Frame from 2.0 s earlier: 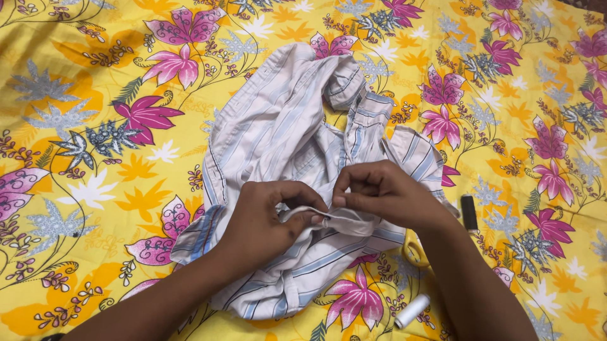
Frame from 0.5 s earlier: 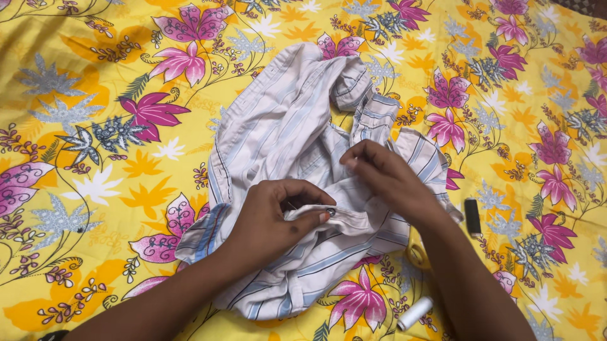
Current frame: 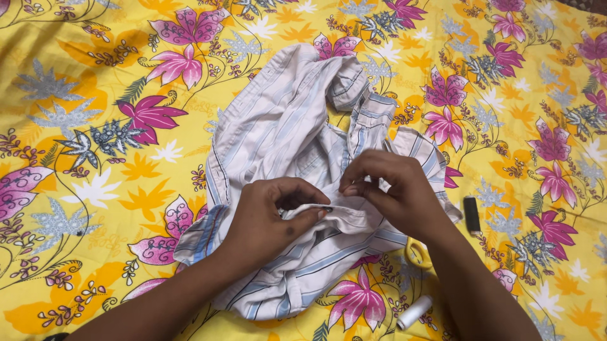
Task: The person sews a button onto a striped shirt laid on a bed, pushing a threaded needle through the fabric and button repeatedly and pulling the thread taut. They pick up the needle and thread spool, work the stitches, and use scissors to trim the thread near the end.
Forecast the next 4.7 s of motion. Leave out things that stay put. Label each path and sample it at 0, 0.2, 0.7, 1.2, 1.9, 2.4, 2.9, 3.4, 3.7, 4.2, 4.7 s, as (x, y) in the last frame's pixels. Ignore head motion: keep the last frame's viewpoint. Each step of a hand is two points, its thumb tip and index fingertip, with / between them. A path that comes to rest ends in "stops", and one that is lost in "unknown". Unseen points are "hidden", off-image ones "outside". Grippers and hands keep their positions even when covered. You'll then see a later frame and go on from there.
right hand: (348, 189)/(345, 184) (346, 196)/(339, 188) (339, 200)/(334, 191) (337, 205)/(333, 199) (339, 205)/(337, 200) (340, 206)/(337, 201) (336, 204)/(334, 199) (339, 201)/(336, 196) (341, 202)/(336, 197) (336, 201)/(335, 197) (336, 200)/(335, 194)

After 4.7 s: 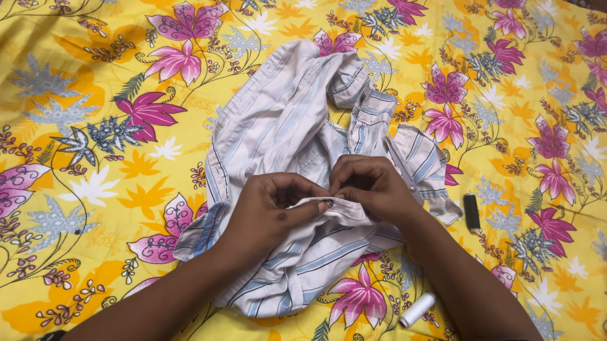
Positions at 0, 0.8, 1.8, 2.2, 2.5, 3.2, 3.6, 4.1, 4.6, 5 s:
threaded sewing needle: (333, 195) hidden hidden (451, 172) (414, 185) (358, 200) (363, 208) (417, 206) (488, 202) (405, 197)
small dark button: (328, 204) (329, 201) (319, 196) (328, 205) (327, 204) (326, 203) (323, 202) (317, 196) (313, 188) (313, 188)
left hand: (322, 208)/(326, 199) (323, 205)/(324, 198) (315, 200)/(312, 197) (323, 210)/(319, 208) (325, 211)/(328, 202) (321, 210)/(321, 205) (320, 208)/(322, 195) (315, 201)/(309, 196) (310, 194)/(305, 189) (311, 195)/(307, 189)
right hand: (337, 197)/(336, 191) (338, 192)/(345, 175) (433, 166)/(422, 163) (461, 150)/(469, 145) (422, 175)/(428, 172) (383, 201)/(376, 201) (380, 199)/(373, 208) (437, 204)/(434, 209) (523, 194)/(512, 191) (442, 169)/(436, 167)

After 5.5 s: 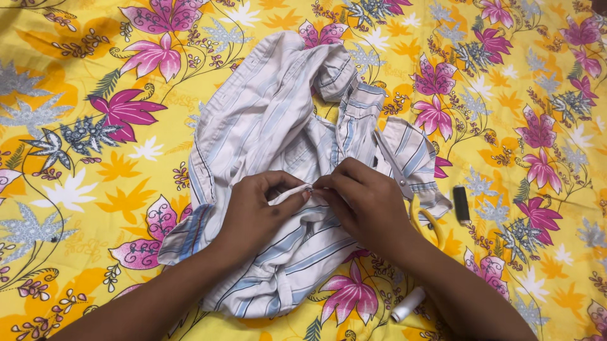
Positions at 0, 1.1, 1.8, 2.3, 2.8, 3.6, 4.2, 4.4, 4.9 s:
threaded sewing needle: (311, 189) (328, 170) (332, 199) (310, 207) (320, 209) (317, 214) (319, 214) (316, 205) (338, 157)
small dark button: (309, 191) (311, 192) (305, 190) (306, 193) (318, 201) (316, 212) (316, 218) (315, 218) hidden
left hand: (308, 196)/(306, 192) (309, 200)/(308, 201) (302, 199)/(303, 190) (301, 200)/(302, 192) (313, 209)/(314, 198) (309, 213)/(308, 203) (309, 219)/(309, 210) (312, 217)/(313, 206) (314, 226)/(320, 219)
right hand: (321, 194)/(319, 185) (333, 166)/(334, 162) (341, 199)/(340, 193) (316, 215)/(324, 211) (328, 220)/(330, 217) (318, 229)/(325, 216) (336, 198)/(337, 184) (317, 199)/(314, 200) (348, 152)/(342, 160)

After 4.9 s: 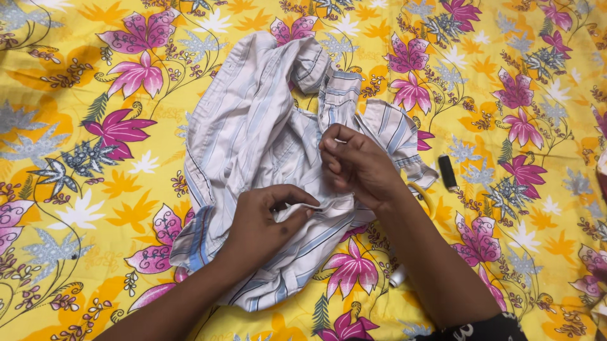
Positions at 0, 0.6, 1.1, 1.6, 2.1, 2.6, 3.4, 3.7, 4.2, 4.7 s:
threaded sewing needle: (322, 145) (313, 152) (309, 182) (309, 186) (332, 148) (328, 154) (317, 196) (317, 187) (326, 150) (338, 137)
small dark button: hidden hidden hidden hidden (310, 216) (311, 210) (311, 205) (310, 202) (314, 213) hidden
left hand: (310, 212)/(314, 205) (302, 216)/(316, 211) (301, 214)/(315, 207) (298, 217)/(311, 209) (302, 214)/(315, 209) (304, 210)/(312, 204) (305, 208)/(310, 199) (299, 210)/(307, 199) (306, 217)/(311, 210) (319, 221)/(307, 226)
right hand: (331, 139)/(327, 147) (322, 153)/(326, 149) (316, 179)/(314, 182) (310, 186)/(314, 194) (333, 141)/(337, 145) (333, 149)/(336, 146) (329, 194)/(326, 193) (323, 184)/(317, 177) (329, 149)/(331, 145) (345, 136)/(345, 131)

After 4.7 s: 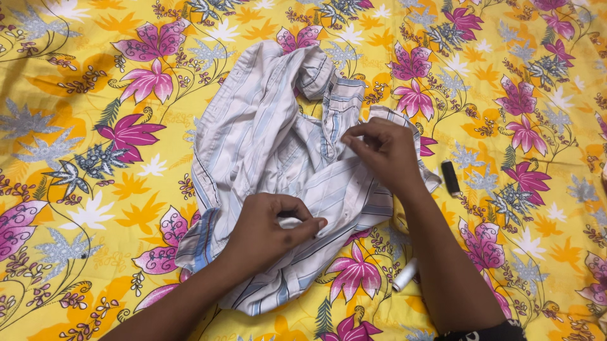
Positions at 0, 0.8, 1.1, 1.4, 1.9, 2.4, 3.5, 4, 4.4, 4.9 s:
threaded sewing needle: (341, 142) (304, 189) (312, 178) (337, 147) (359, 134) (375, 125) (337, 227) (335, 230) (329, 220) (328, 218)
small dark button: hidden hidden (310, 220) (309, 221) (310, 217) (310, 217) hidden hidden (324, 231) (317, 227)
left hand: (323, 224)/(310, 229) (315, 209)/(311, 178) (309, 207)/(314, 205) (304, 212)/(308, 212) (278, 186)/(280, 187) (275, 176)/(262, 155) (311, 239)/(310, 236) (316, 245)/(308, 242) (316, 237)/(318, 217) (312, 230)/(314, 209)
right hand: (348, 142)/(348, 136) (313, 193)/(308, 183) (320, 178)/(320, 171) (343, 148)/(343, 143) (363, 135)/(368, 136) (379, 120)/(390, 119) (345, 230)/(346, 224) (350, 234)/(345, 226) (343, 224)/(332, 215) (334, 217)/(331, 213)

